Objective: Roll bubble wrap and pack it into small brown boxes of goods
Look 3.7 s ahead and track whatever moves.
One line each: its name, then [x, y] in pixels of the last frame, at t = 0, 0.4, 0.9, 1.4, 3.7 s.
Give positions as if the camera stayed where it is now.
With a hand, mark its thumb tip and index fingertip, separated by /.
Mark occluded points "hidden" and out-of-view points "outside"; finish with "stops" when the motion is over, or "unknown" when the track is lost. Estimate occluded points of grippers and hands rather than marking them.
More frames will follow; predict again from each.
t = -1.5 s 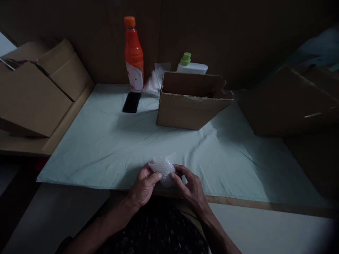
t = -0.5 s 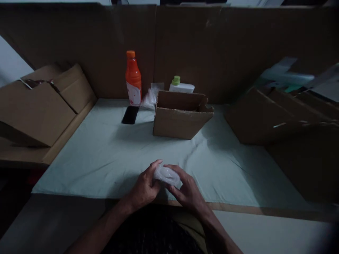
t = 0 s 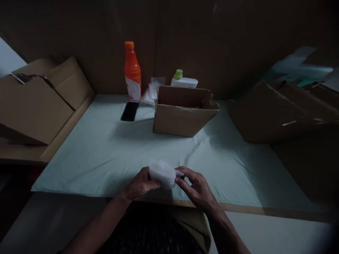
rolled bubble wrap piece: [163, 173] [158, 170] [165, 166] [151, 170] [204, 96]
left hand: [165, 182]/[170, 176] [166, 175]/[168, 176] [157, 174]/[153, 157] [157, 180]/[155, 160] [158, 124]/[167, 119]
right hand: [174, 176]/[172, 178] [168, 179]/[163, 173] [167, 171]/[167, 168] [162, 177]/[156, 172] [212, 92]/[213, 88]

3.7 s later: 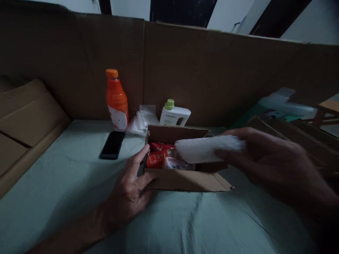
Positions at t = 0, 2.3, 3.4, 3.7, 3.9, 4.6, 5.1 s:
rolled bubble wrap piece: [208, 149] [69, 204] hidden hidden hidden hidden hidden
small brown box of red snack packets: [183, 161] [61, 209] [49, 120] [54, 118] [54, 119] [55, 126] [55, 126]
small brown box of purple-white tissue packs: [275, 131] [275, 131] [275, 131] [275, 131] [275, 131] [275, 131] [317, 178]
left hand: [145, 183]/[157, 177] outside [64, 145]/[53, 139] [65, 146]/[58, 139] [65, 148]/[60, 140] [82, 179]/[82, 162] [100, 215]/[101, 193]
right hand: [220, 149]/[218, 140] [103, 188]/[109, 166] unknown

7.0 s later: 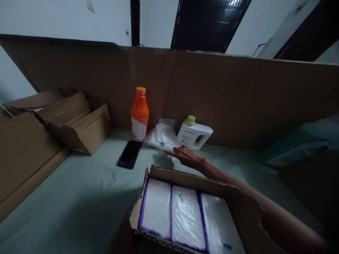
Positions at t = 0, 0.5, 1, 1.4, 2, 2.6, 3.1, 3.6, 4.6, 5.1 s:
small brown box of purple-white tissue packs: hidden [199, 225] [194, 222] [191, 230] [190, 203] outside stops
long bubble wrap sheet: [168, 135] [170, 139] [193, 163] [269, 244] [271, 248] outside outside outside outside hidden
right hand: [180, 153]/[171, 155] [176, 159]/[169, 160] [245, 212]/[236, 215] outside [225, 235]/[223, 211] outside outside outside outside outside

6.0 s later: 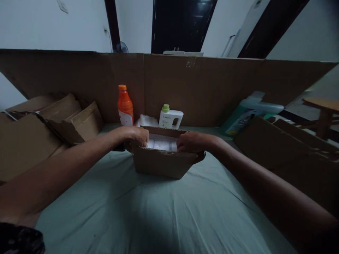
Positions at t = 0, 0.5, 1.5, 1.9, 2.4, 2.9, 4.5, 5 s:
small brown box of purple-white tissue packs: [164, 156] [164, 156] [181, 156] [88, 161] [73, 150] [70, 154] stops
long bubble wrap sheet: [162, 143] [161, 145] [166, 155] [44, 163] [33, 149] [32, 151] hidden hidden
small brown box with red pouch: [310, 176] [310, 176] [310, 176] [310, 176] [310, 176] [310, 176] [310, 176] [284, 189]
left hand: [142, 149]/[140, 148] [149, 144]/[146, 148] [149, 185]/[139, 159] [50, 206]/[15, 206] [51, 181]/[18, 180] [72, 189]/[57, 184] [147, 178]/[147, 169] [157, 196]/[157, 181]

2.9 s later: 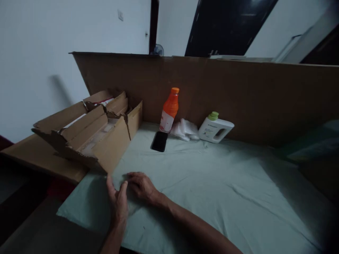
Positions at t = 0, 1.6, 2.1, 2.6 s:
left hand: [123, 179]/[110, 171] [188, 189]/[186, 178] [202, 212]/[201, 195] outside/[232, 248]
right hand: [131, 186]/[124, 184] [188, 236]/[180, 224] unknown

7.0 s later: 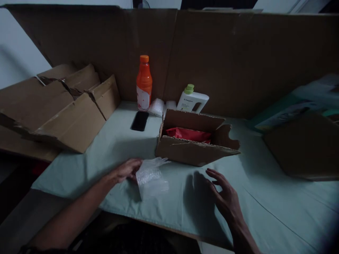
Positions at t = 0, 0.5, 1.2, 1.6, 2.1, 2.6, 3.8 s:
short bubble wrap sheet: hidden [151, 180] [151, 180] [147, 172] [148, 176] [173, 184] [172, 183]
right hand: [208, 180]/[204, 173] [205, 166]/[209, 159] [198, 150]/[200, 146] [164, 176]/[158, 169] [159, 198]/[158, 199] [170, 222]/[164, 214] [187, 209]/[189, 195]

